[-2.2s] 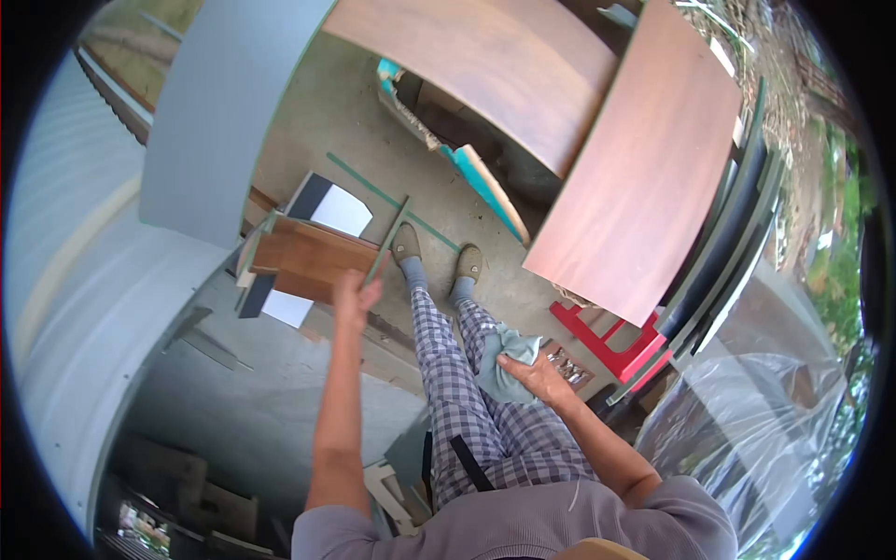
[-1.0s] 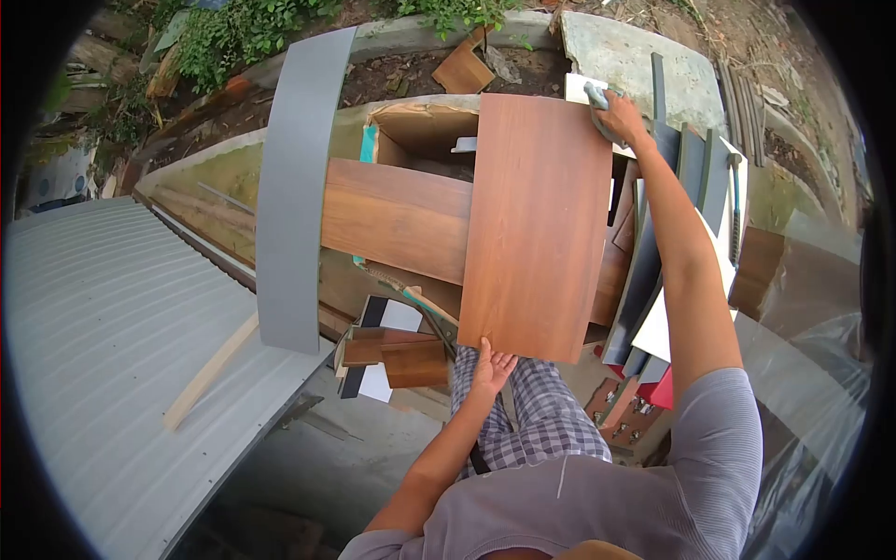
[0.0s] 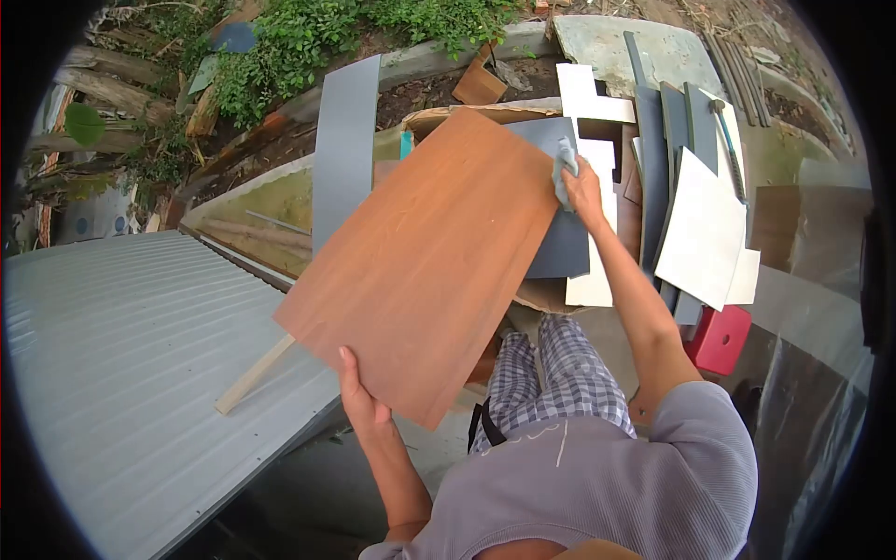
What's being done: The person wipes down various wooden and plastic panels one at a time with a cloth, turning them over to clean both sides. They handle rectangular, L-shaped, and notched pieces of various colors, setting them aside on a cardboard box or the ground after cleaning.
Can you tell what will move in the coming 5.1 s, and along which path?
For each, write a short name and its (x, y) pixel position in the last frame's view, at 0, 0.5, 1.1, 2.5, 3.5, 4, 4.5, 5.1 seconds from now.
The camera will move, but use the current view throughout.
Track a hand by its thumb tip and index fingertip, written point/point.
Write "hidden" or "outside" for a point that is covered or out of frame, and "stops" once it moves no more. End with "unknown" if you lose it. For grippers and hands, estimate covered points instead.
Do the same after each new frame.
light blue-green cloth: (564, 171) (470, 267) (482, 236) (413, 383) (464, 219) (546, 293) (621, 314) (634, 312)
wide brown woodgrain panel: (427, 259) (354, 397) (367, 441) (300, 468) (332, 440) (307, 324) (394, 204) (417, 190)
left hand: (343, 350)/(358, 330) (308, 479)/(309, 453) (302, 520)/(303, 493) (254, 466)/(252, 440) (281, 509)/(280, 484) (276, 332)/(282, 312) (377, 259)/(387, 245) (389, 267)/(389, 271)
right hand: (564, 168)/(571, 154) (452, 278)/(466, 259) (460, 249)/(469, 223) (423, 408)/(411, 380) (446, 229)/(459, 221) (567, 270)/(560, 265) (648, 293)/(637, 288) (648, 297)/(644, 295)

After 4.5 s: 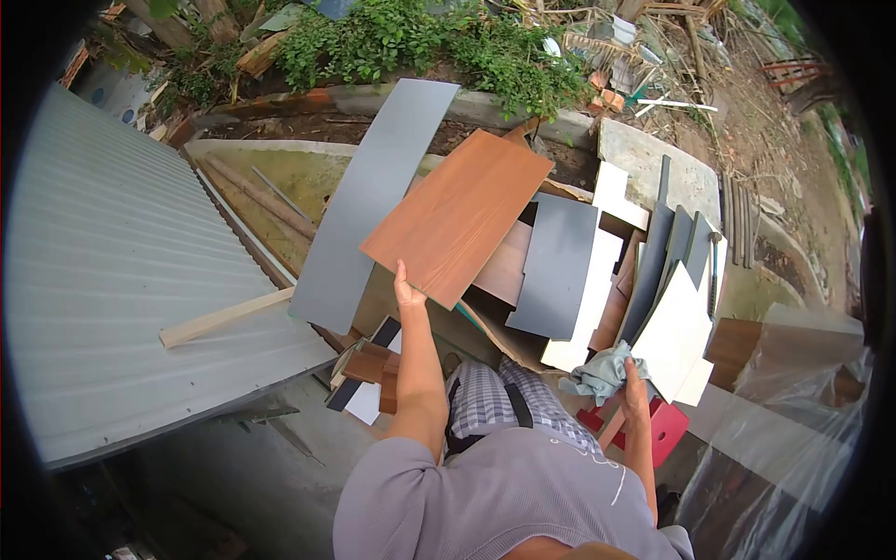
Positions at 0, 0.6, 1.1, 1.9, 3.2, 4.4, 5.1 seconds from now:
light blue-green cloth: (602, 372) (609, 377) (613, 372) (600, 406) (570, 276) (527, 361) (400, 337)
wide brown woodgrain panel: (459, 214) (470, 214) (482, 211) stops
dark gray notched panel: (556, 266) (556, 266) (556, 266) (559, 263) (504, 328) (495, 266) (432, 386)
left hand: (398, 259)/(409, 251) (400, 272)/(394, 277) (533, 316)/(536, 319) (543, 316)/(552, 314) (452, 369)/(448, 368) (365, 379)/(385, 351) (351, 407)/(376, 384)
right hand: (631, 359)/(620, 355) (626, 365)/(620, 365) (631, 359)/(623, 362) (615, 397)/(608, 397) (544, 286)/(549, 267) (493, 367)/(509, 335) (413, 392)/(398, 368)

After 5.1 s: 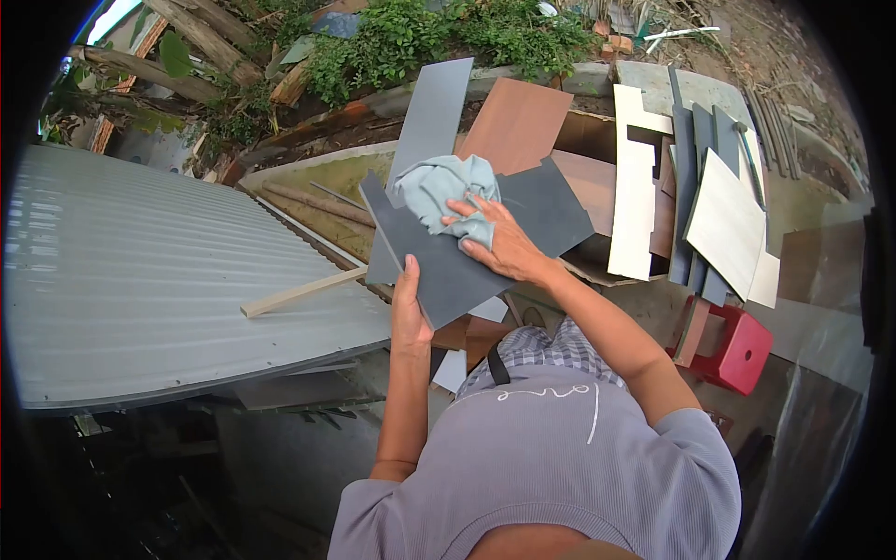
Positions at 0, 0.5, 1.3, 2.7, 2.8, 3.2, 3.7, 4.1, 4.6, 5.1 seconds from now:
light blue-green cloth: (445, 193) (588, 243) (671, 245) (647, 205) (633, 211) (624, 160) (600, 85) (658, 136) (636, 160) (547, 124)
dark gray notched panel: (483, 241) (466, 255) (504, 166) (489, 177) stops
long cream notched panel: (634, 181) (634, 181) (634, 181) (630, 167) (630, 167) (626, 173) (616, 162) (605, 174) (590, 149) (428, 124)
left hand: (409, 256)/(433, 245) (384, 262)/(401, 254) (471, 179)/(481, 178) (612, 219)/(614, 225) (607, 222)/(610, 227) (604, 223)/(597, 233) (589, 247)/(579, 253) (566, 274)/(559, 278) (534, 263)/(528, 258) (394, 94)/(392, 77)
right hand: (466, 246)/(449, 225) (587, 228)/(593, 229) (691, 236)/(683, 240) (648, 230)/(645, 216) (625, 239)/(622, 219) (612, 172)/(609, 154) (593, 90)/(595, 82) (654, 142)/(659, 140) (634, 118)/(610, 122) (540, 158)/(546, 123)

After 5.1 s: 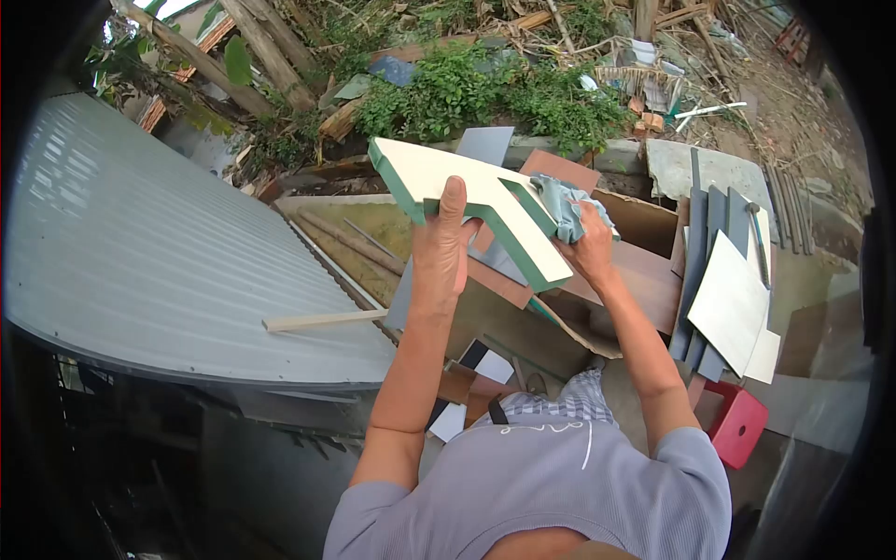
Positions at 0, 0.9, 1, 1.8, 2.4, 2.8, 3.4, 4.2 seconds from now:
light blue-green cloth: (567, 207) (541, 273) (544, 280) (494, 247) (536, 244) (569, 262) (589, 260) (534, 310)
long cream notched panel: (469, 196) (482, 271) (481, 270) (494, 268) (501, 265) (514, 260) (522, 250) (501, 270)
left hand: (452, 181)/(449, 159) (454, 269)/(457, 260) (448, 268)/(452, 259) (438, 275)/(446, 252) (454, 269)/(454, 243) (459, 263)/(457, 241) (470, 252)/(463, 241) (425, 300)/(426, 285)
right hand: (557, 236)/(566, 206) (537, 300)/(538, 272) (548, 302)/(546, 276) (485, 291)/(486, 263) (525, 265)/(537, 238) (576, 268)/(582, 264) (593, 265)/(598, 267) (536, 285)/(522, 290)

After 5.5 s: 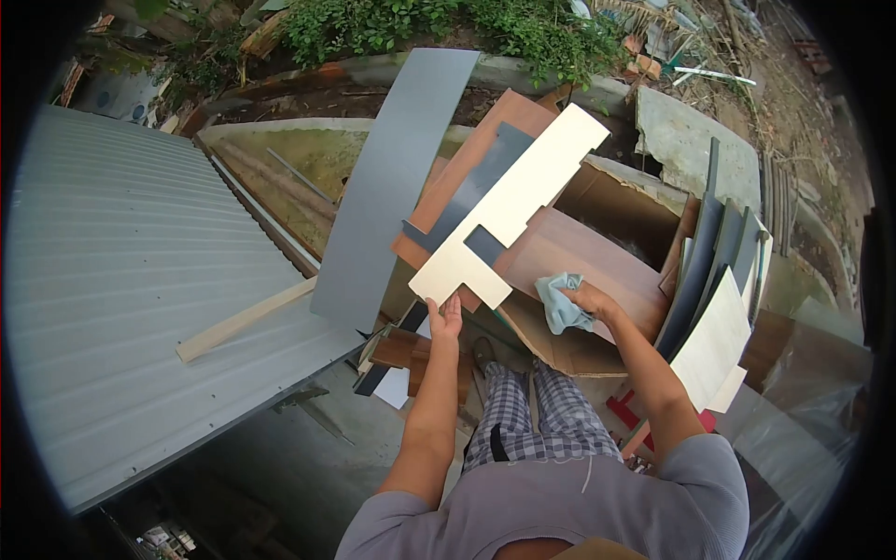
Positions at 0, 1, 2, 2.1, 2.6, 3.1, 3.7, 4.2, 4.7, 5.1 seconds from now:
light blue-green cloth: (561, 302) (630, 419) (687, 453) (688, 456) (735, 425) (711, 396) (657, 379) (639, 473) (539, 446) (591, 472)
square whitewashed wood panel: (711, 340) (711, 340) (709, 348) (714, 353) (728, 404) (688, 417) (567, 350) (600, 396) (535, 391) (512, 430)
left hand: (424, 296)/(443, 291) (623, 400)/(630, 392) (705, 338)/(688, 329) (711, 347)/(696, 337) (724, 410)/(720, 402) (657, 444)/(653, 427) (489, 453)/(500, 422) (488, 415)/(420, 331) (473, 420)/(487, 381) (452, 440)/(472, 397)
right hand: (554, 291)/(552, 290) (649, 417)/(646, 400) (694, 458)/(690, 446) (695, 460)/(692, 448) (722, 425)/(740, 410) (697, 409)/(716, 399) (657, 390)/(657, 367) (624, 478)/(632, 448) (512, 464)/(524, 443) (592, 486)/(601, 451)

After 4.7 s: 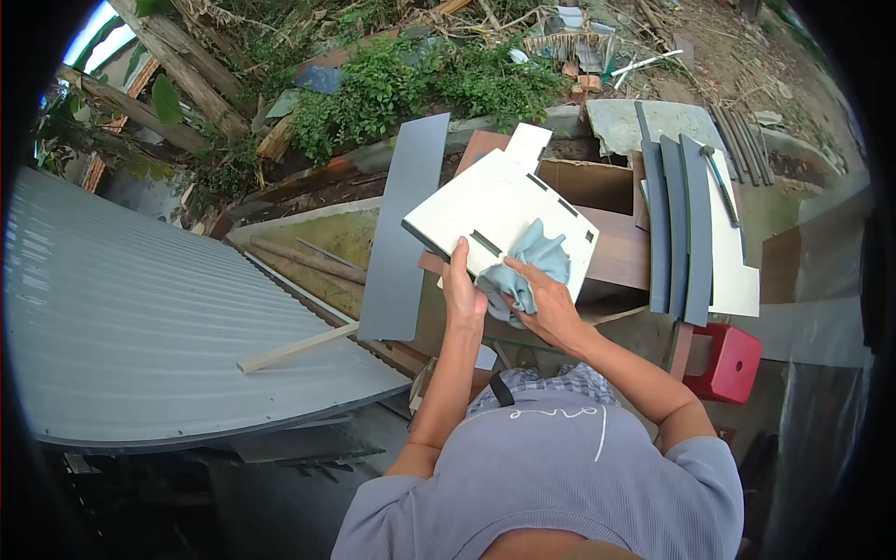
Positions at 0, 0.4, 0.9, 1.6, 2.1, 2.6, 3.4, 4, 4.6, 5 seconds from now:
light blue-green cloth: (525, 273) (533, 216) (549, 222) (534, 299) (574, 311) (556, 319) (643, 280) (617, 221) (538, 209) (553, 223)
long cream notched panel: (525, 147) (525, 147) (525, 147) (525, 147) (525, 147) (525, 147) (482, 177) (440, 140) (428, 130) (473, 147)
square whitewashed wood panel: (501, 227) (502, 271) (482, 265) (431, 239) (477, 305) (516, 252) (600, 225) (564, 184) (499, 199) (505, 207)
left hand: (462, 239)/(469, 228) (454, 263)/(467, 250) (435, 278)/(442, 262) (395, 278)/(394, 264) (472, 362)/(497, 335) (440, 272)/(471, 265) (473, 229)/(463, 222) (429, 225)/(415, 215) (414, 239)/(401, 235) (462, 229)/(451, 222)
right hand: (517, 307)/(510, 267) (533, 215)/(534, 205) (555, 229)/(563, 214) (551, 274)/(534, 277) (558, 282)/(546, 283) (567, 278)/(562, 274) (640, 245)/(643, 253) (603, 192)/(608, 201) (523, 191)/(525, 201) (547, 207)/(551, 210)

